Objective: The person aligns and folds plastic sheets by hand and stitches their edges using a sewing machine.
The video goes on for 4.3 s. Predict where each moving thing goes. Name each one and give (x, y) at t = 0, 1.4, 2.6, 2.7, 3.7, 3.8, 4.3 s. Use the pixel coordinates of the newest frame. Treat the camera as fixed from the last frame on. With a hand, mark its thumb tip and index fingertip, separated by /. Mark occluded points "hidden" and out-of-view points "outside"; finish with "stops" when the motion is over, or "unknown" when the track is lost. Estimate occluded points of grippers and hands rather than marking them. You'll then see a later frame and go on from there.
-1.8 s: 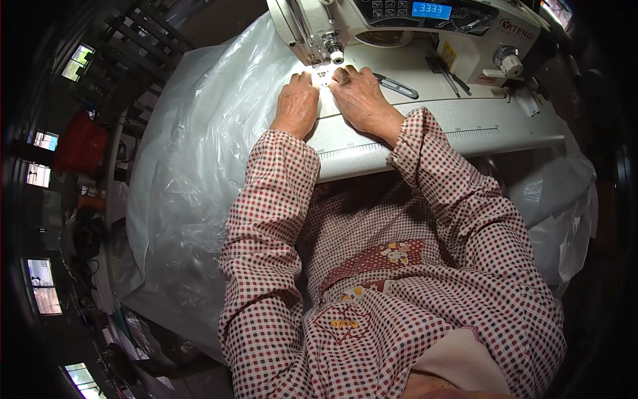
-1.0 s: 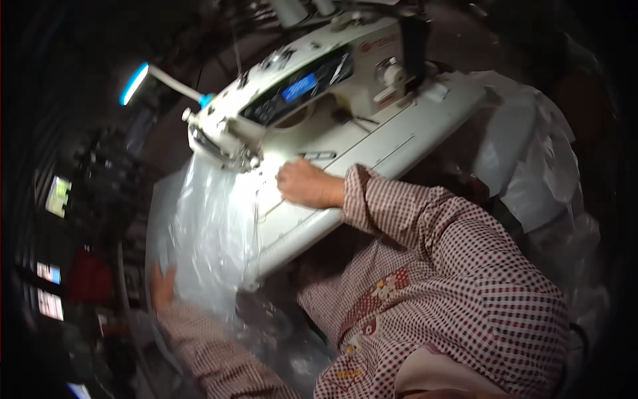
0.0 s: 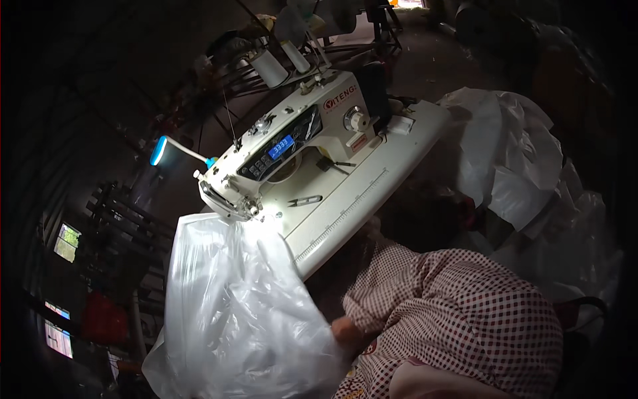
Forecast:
translucent white layered plastic sheet: (239, 304) (262, 323) (257, 332) (257, 331) (246, 329) (246, 327) (253, 343)
left hand: (203, 392)/(204, 396) (214, 331)/(206, 327) (341, 302)/(321, 309) (330, 306)/(319, 314) (291, 338)/(288, 339) (285, 337)/(282, 338) (323, 340)/(323, 342)
right hand: (305, 329)/(308, 333) (318, 299)/(322, 305) (329, 322)/(330, 323) (333, 318)/(335, 321) (305, 341)/(302, 336) (295, 339)/(294, 332) (323, 304)/(328, 299)

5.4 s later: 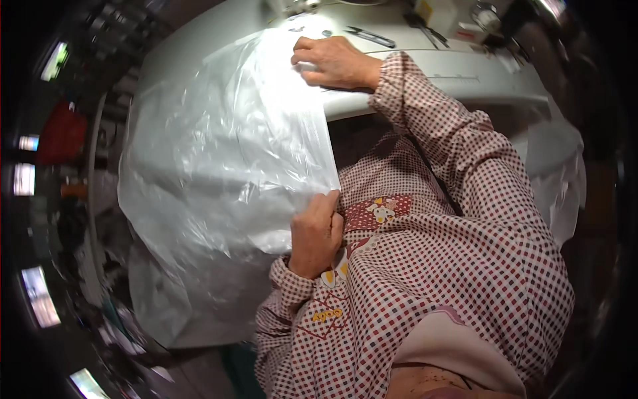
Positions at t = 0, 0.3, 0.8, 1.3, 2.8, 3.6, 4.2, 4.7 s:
translucent white layered plastic sheet: (227, 170) (229, 158) (202, 134) (186, 165) (226, 161) (231, 175) (230, 166) (227, 184)
left hand: (334, 213)/(336, 193) (332, 199)/(338, 181) (305, 99)/(306, 103) (279, 80)/(270, 67) (210, 111)/(197, 103) (214, 149)/(209, 131) (316, 192)/(306, 184) (315, 194)/(309, 189)
right hand: (306, 71)/(301, 62) (304, 66)/(314, 54) (298, 66)/(309, 55) (298, 52)/(298, 47) (293, 179)/(301, 179) (325, 163)/(319, 144) (315, 215)/(313, 216) (329, 173)/(333, 177)

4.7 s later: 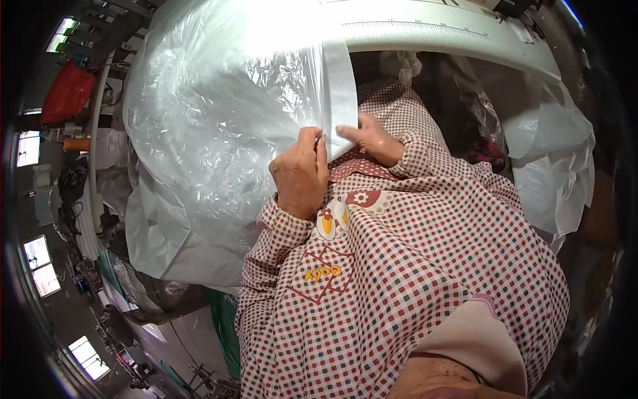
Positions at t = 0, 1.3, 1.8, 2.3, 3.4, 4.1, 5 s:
translucent white layered plastic sheet: (229, 120) (212, 85) (215, 102) (213, 130) (218, 72) (199, 52) (211, 86)
left hand: (323, 139)/(317, 132) (247, 155)/(243, 136) (294, 168)/(295, 159) (303, 176)/(304, 148) (317, 160)/(326, 137) (305, 20)/(301, 26) (207, 66)/(195, 56)
right hand: (341, 122)/(345, 128) (257, 135)/(255, 128) (316, 142)/(316, 128) (313, 15)/(303, 15) (300, 10)/(312, 2) (304, 6)/outside (328, 64)/(322, 64)

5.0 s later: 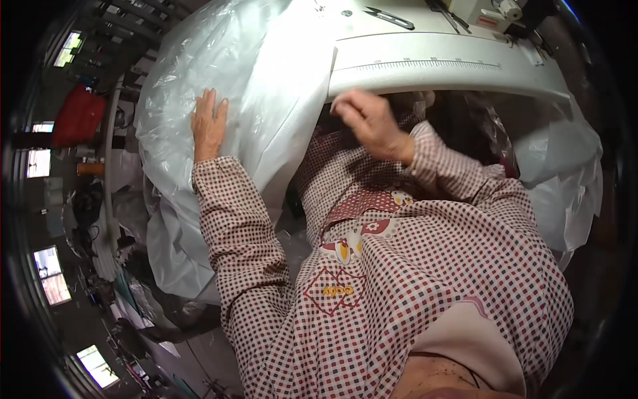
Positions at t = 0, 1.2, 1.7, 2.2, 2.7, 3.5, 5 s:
translucent white layered plastic sheet: (229, 120) (229, 109) (247, 125) (235, 141) (245, 131) (246, 139) (231, 140)
left hand: (225, 101)/(212, 90) (221, 96)/(209, 85) (221, 97)/(212, 89) (241, 156)/(237, 159) (260, 167)/(250, 166) (333, 174)/(328, 170) (306, 213)/(311, 186)
right hand: (343, 108)/(337, 106) (321, 139)/(316, 144) (384, 173)/(382, 173) (288, 134)/(285, 127) (291, 186)/(291, 198) (360, 135)/(362, 132) (278, 209)/(270, 203)

